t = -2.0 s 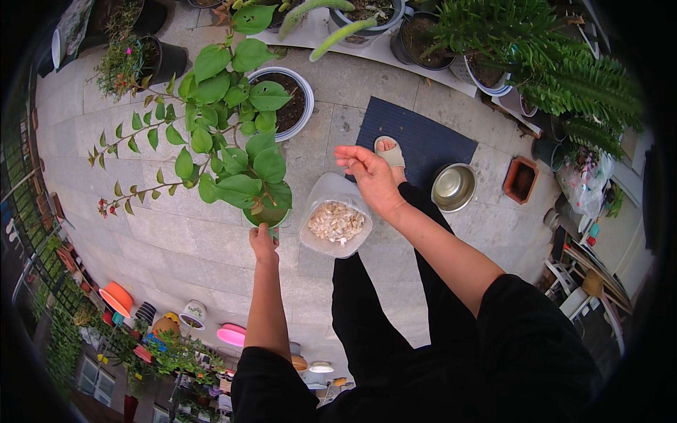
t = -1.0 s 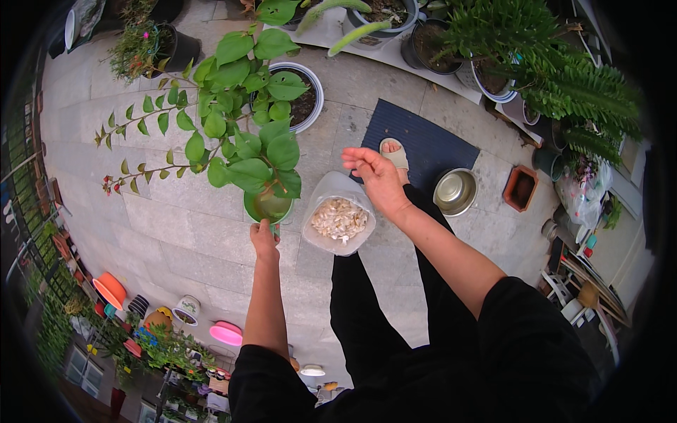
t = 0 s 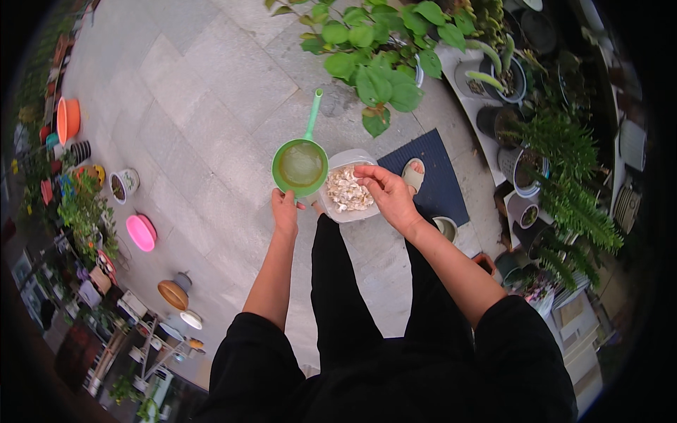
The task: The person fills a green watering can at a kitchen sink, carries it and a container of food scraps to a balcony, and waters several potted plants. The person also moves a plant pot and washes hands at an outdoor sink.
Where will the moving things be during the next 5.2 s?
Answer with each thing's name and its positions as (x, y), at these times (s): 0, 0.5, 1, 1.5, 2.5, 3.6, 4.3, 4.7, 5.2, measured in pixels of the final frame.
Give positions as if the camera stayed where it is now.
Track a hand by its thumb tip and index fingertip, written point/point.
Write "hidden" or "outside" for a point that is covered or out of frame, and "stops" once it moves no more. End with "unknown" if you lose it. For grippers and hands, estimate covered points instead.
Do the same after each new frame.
green watering can: (300, 167) (292, 199) (230, 279) (170, 297) (97, 240) (119, 291) (167, 340) (181, 361) (205, 378)
left hand: (291, 189)/(291, 190) (283, 232)/(281, 234) (232, 300)/(230, 295) (183, 314)/(186, 312) (107, 258)/(112, 261) (128, 300)/(135, 301) (170, 346)/(173, 344) (182, 364)/(182, 360) (207, 382)/(210, 381)
right hand: (366, 180)/(358, 172) (279, 235)/(284, 233) (261, 273)/(265, 259) (189, 286)/(192, 276) (91, 251)/(91, 243) (105, 305)/(108, 307) (105, 294)/(108, 293) (110, 307)/(111, 306) (132, 329)/(135, 329)

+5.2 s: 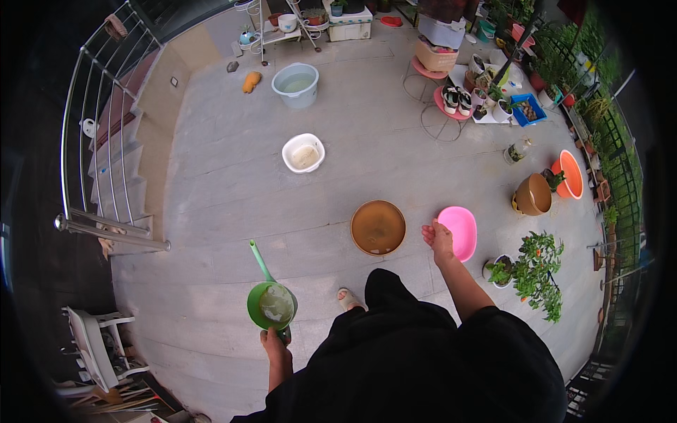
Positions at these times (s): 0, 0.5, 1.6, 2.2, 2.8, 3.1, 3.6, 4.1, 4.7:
green watering can: (272, 305) (239, 239) (244, 237) (241, 217) (253, 178) (273, 186) (373, 240) (449, 278) (475, 319)
white plastic basin: (304, 153) (304, 153) (303, 156) (303, 150) (339, 202) (369, 219) (411, 288) (460, 358) (486, 339)
left hand: (274, 325)/(274, 327) (235, 254)/(237, 255) (242, 218)/(242, 218) (239, 206)/(240, 205) (240, 184)/(242, 182) (255, 194)/(258, 193) (337, 238)/(339, 235) (419, 270)/(420, 267) (455, 311)/(455, 310)
right hand: (435, 220)/(431, 228) (378, 201)/(376, 205) (311, 168)/(319, 173) (312, 163)/(315, 167) (338, 226)/(342, 231) (354, 242)/(349, 237) (408, 315)/(413, 325) (447, 373)/(441, 380) (485, 352)/(480, 361)

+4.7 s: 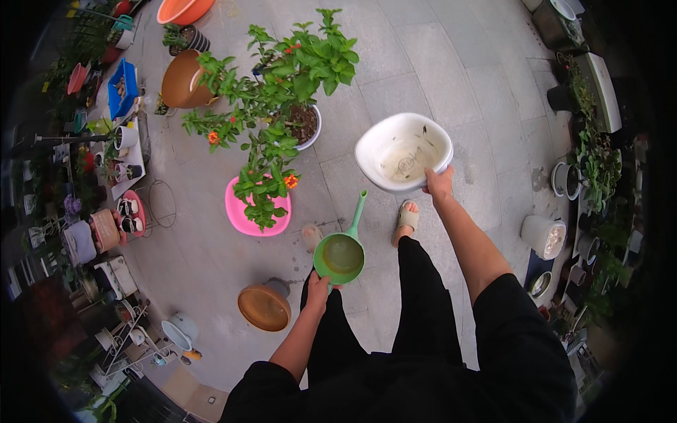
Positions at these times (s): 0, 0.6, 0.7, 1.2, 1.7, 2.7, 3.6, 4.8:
green watering can: (340, 258) (344, 203) (346, 201) (341, 203) (346, 192) stops
white plastic basin: (404, 153) (373, 123) (371, 125) (369, 129) (369, 129) (369, 129) (369, 129) (328, 124)
white pot with orange-flowered plant: (297, 125) (297, 125) (297, 125) (297, 125) (292, 123) (300, 136) (324, 115) (306, 124)
left hand: (330, 277)/(331, 272) (327, 219)/(327, 213) (329, 215)/(329, 211) (321, 215)/(317, 209) (288, 157)/(286, 156) (280, 154)/(282, 157) (299, 133)/(301, 136) (278, 133)/(279, 134)
right hand: (426, 168)/(445, 165) (383, 142)/(396, 142) (382, 146)/(393, 146) (381, 159)/(384, 164) (317, 111)/(317, 106) (331, 117)/(332, 117) (352, 102)/(355, 103) (342, 126)/(354, 118)

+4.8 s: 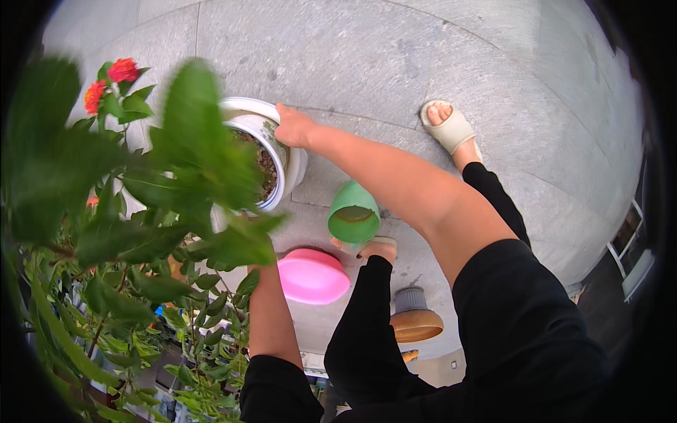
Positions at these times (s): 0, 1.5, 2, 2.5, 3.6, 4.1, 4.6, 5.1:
green watering can: (353, 215) (366, 176) (363, 167) (397, 119) hidden hidden hidden hidden
white plastic basin: (264, 143) (247, 201) stops
white pot with orange-flowered plant: (250, 165) (227, 215) stops
left hand: (237, 213)/(240, 213) (334, 209)/(335, 210) (359, 196)/(356, 199) (382, 172)/(389, 190) (555, 413)/(520, 371) unknown
right hand: (276, 130)/(278, 104) (378, 177)/(382, 157) (385, 153)/(385, 151) (485, 129)/(479, 107) (525, 248)/(513, 218) (518, 301)/(487, 252) outside/(541, 391) outside

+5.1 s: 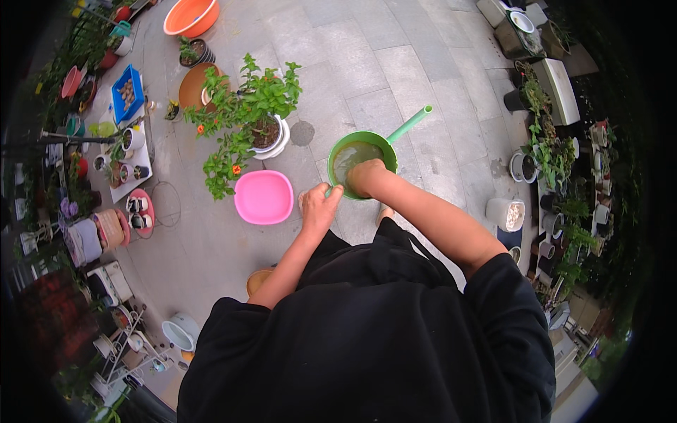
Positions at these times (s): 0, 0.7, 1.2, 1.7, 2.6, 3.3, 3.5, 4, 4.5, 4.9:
green watering can: (361, 164) (328, 175) (323, 175) (317, 176) (318, 177) (322, 180) (309, 183) (282, 181) (275, 175) (273, 177)
left hand: (338, 188)/(328, 199) (314, 200)/(309, 211) (307, 203)/(305, 213) (305, 203)/(302, 216) (305, 205)/(301, 216) (308, 207)/(305, 217) (302, 208)/(304, 219) (284, 199)/(293, 207) (276, 184)/(282, 190) (272, 183)/(278, 189)
right hand: (359, 186)/(356, 178) (325, 185)/(321, 175) (326, 184)/(322, 176) (324, 183)/(322, 172) (323, 185)/(318, 174) (318, 200)/(319, 195) (312, 190)/(313, 187) (297, 184)/(289, 179) (330, 149)/(324, 147) (327, 144)/(321, 143)

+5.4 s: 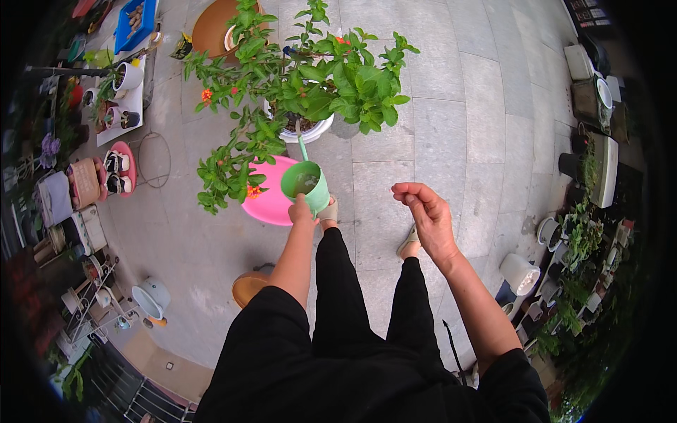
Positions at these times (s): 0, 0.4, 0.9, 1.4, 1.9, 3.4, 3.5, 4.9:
green watering can: (305, 185) (311, 180) (301, 171) (298, 183) (310, 184) (344, 189) (358, 192) (338, 396)
left hand: (302, 194)/(305, 203) (307, 188)/(309, 196) (296, 177)/(302, 187) (293, 187)/(298, 197) (305, 188)/(308, 198) (332, 215)/(334, 221) (343, 219)/(343, 226) (346, 405)/(350, 401)

